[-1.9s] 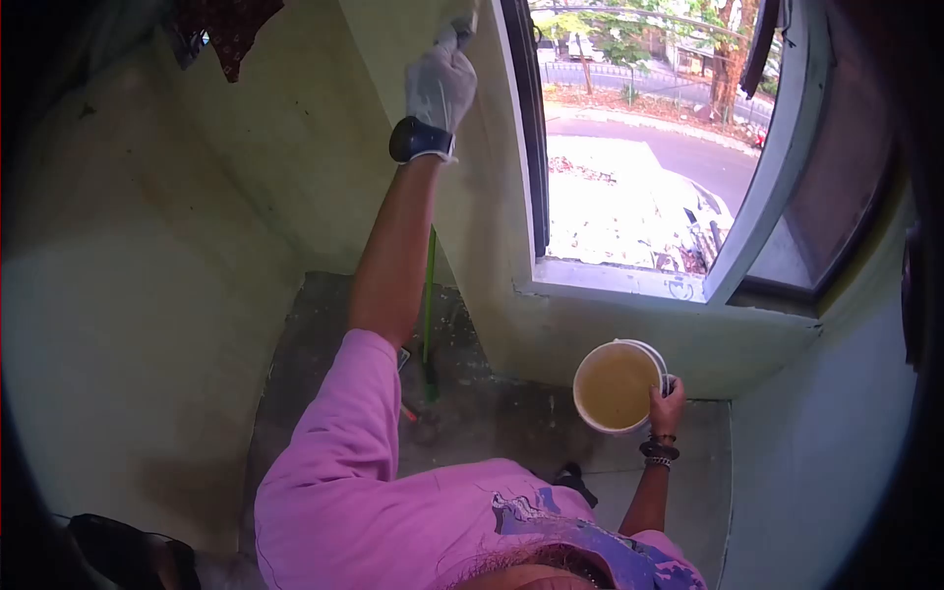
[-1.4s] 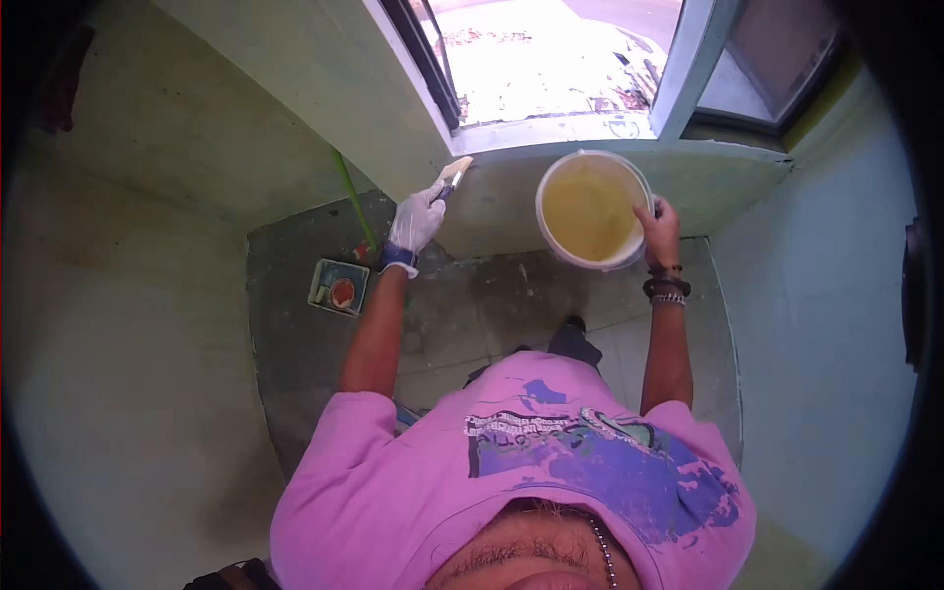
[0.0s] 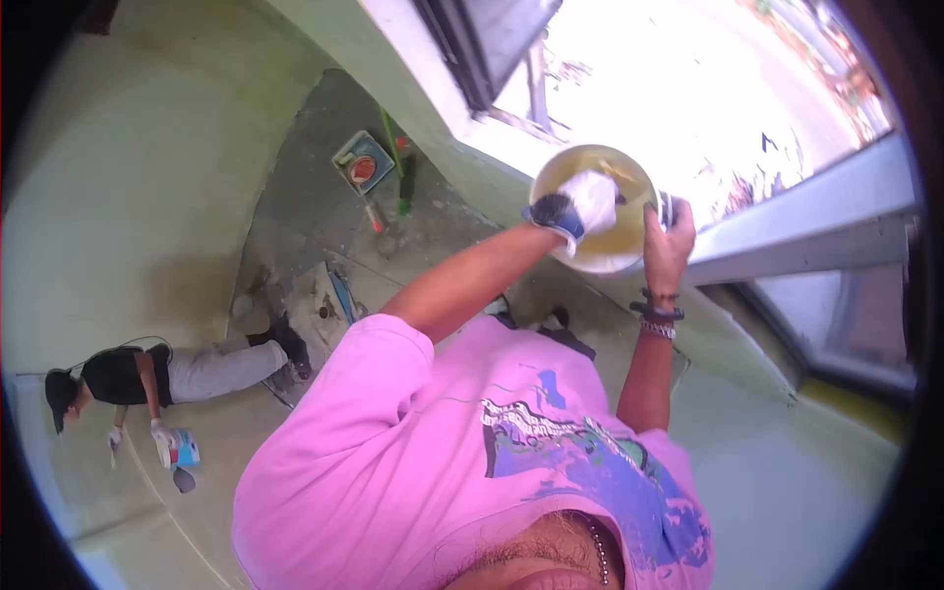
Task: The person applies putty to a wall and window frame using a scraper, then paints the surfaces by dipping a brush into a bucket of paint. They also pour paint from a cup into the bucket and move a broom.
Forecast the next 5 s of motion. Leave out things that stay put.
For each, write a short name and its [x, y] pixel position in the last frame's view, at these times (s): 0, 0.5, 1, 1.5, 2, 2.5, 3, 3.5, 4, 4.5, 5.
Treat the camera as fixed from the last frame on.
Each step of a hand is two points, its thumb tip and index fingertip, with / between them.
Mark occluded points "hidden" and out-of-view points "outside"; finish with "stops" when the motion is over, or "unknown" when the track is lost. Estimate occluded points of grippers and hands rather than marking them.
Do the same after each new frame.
paintbrush with dark handle: [617, 199] [308, 50] [276, 42] [250, 11] hidden hidden outside [238, 27] [419, 171] [442, 193] [402, 147]
white paint bucket with blue and red label: [596, 209] [605, 197] [601, 191] [600, 190] [604, 186] [610, 184] [617, 191] [620, 192] stops
left hand: [608, 203]/[609, 203] [309, 97]/[300, 67] [256, 69]/[273, 43] [226, 43]/[244, 13] unknown
right hand: [651, 206]/[661, 201] [653, 195]/[657, 191] [652, 192]/[660, 189] [650, 193]/[661, 192] [653, 190]/[661, 189] [655, 188]/[664, 185] [659, 190]/[660, 184] [662, 191]/[665, 179] stops

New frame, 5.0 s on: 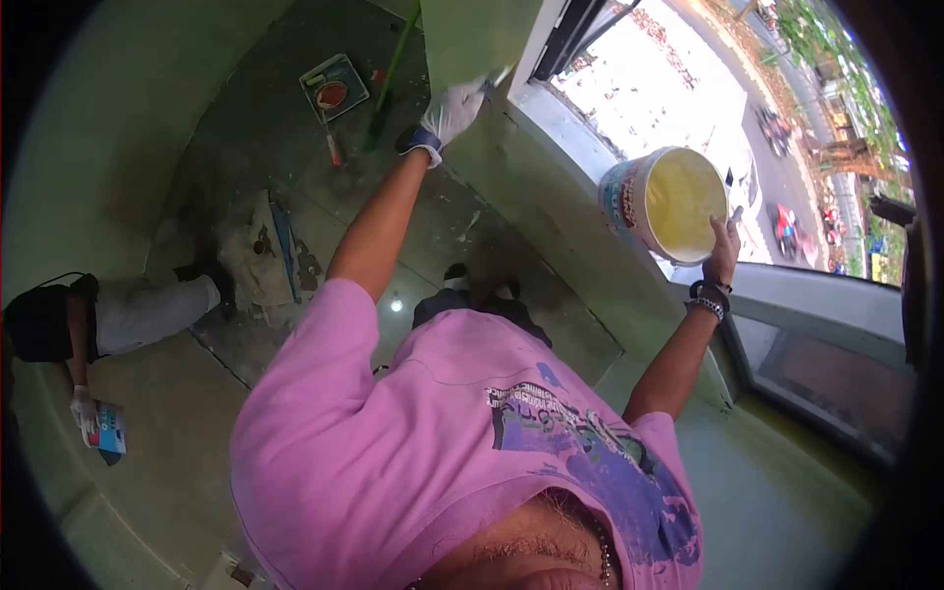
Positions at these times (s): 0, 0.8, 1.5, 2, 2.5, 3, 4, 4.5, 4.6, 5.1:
paintbrush with dark handle: [488, 84] [704, 189] [662, 205] [712, 190] [674, 168] [555, 122] [501, 134] [478, 120] [516, 149] [502, 129]
white paint bucket with blue and red label: [667, 205] [661, 196] [648, 194] [661, 190] [666, 201] stops
left hand: [483, 91]/[486, 74] [688, 182]/[697, 178] [672, 194]/[667, 187] [693, 194]/[700, 184] [653, 202]/[654, 156] [399, 209]/[396, 155] [220, 252]/[222, 234] [218, 231]/[223, 228] [219, 230]/[223, 231] [215, 235]/[217, 237]
right hand: [714, 219]/[715, 207] [720, 214]/[711, 216] [712, 213]/[703, 217] [727, 212]/[728, 211] [656, 212]/[679, 183] [543, 148]/[570, 122] [491, 142]/[504, 135] [466, 128]/[480, 122] [500, 153]/[514, 148] [486, 138]/[501, 132]

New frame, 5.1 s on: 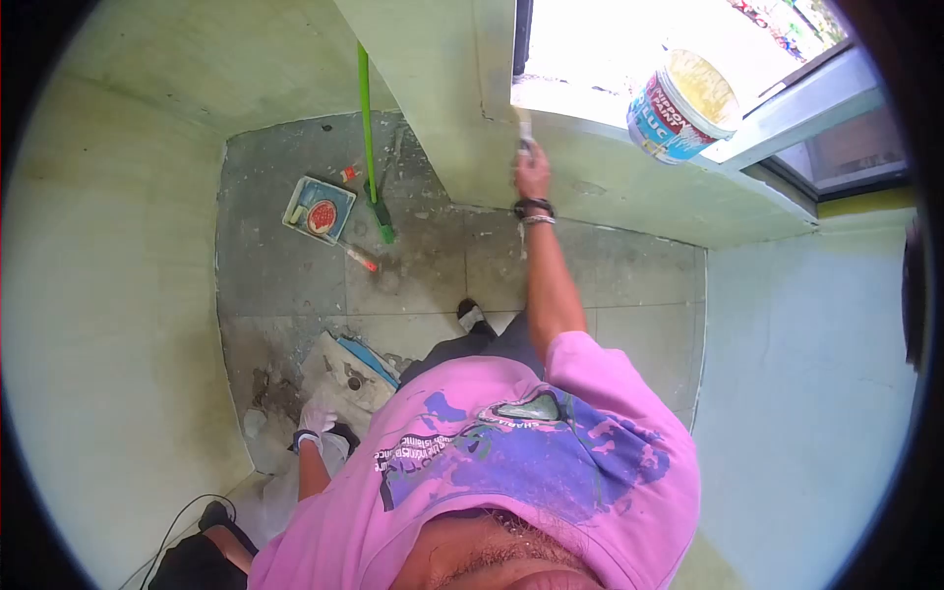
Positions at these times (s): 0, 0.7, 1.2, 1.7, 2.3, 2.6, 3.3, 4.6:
paintbrush with dark handle: [525, 137] [554, 98] [535, 96] [544, 123] [611, 140] [584, 100] [609, 100] [596, 91]
white paint bucket with blue and red label: [683, 108] [683, 108] [683, 108] [683, 108] [683, 108] [682, 105] [701, 123] [747, 253]
left hand: [325, 400]/[328, 400] [349, 417]/[355, 419] [373, 410]/[379, 410] [385, 347]/[383, 331] [613, 145]/[619, 116] [590, 117]/[593, 104] [616, 102]/[618, 97] [609, 97]/[608, 95]
right hand: [520, 153]/[525, 141] [564, 100]/[559, 93] [547, 102]/[546, 103] [553, 134]/[554, 134] [636, 149]/[626, 145] [736, 109]/[740, 122] [744, 132]/[736, 127] [775, 265]/[780, 265]

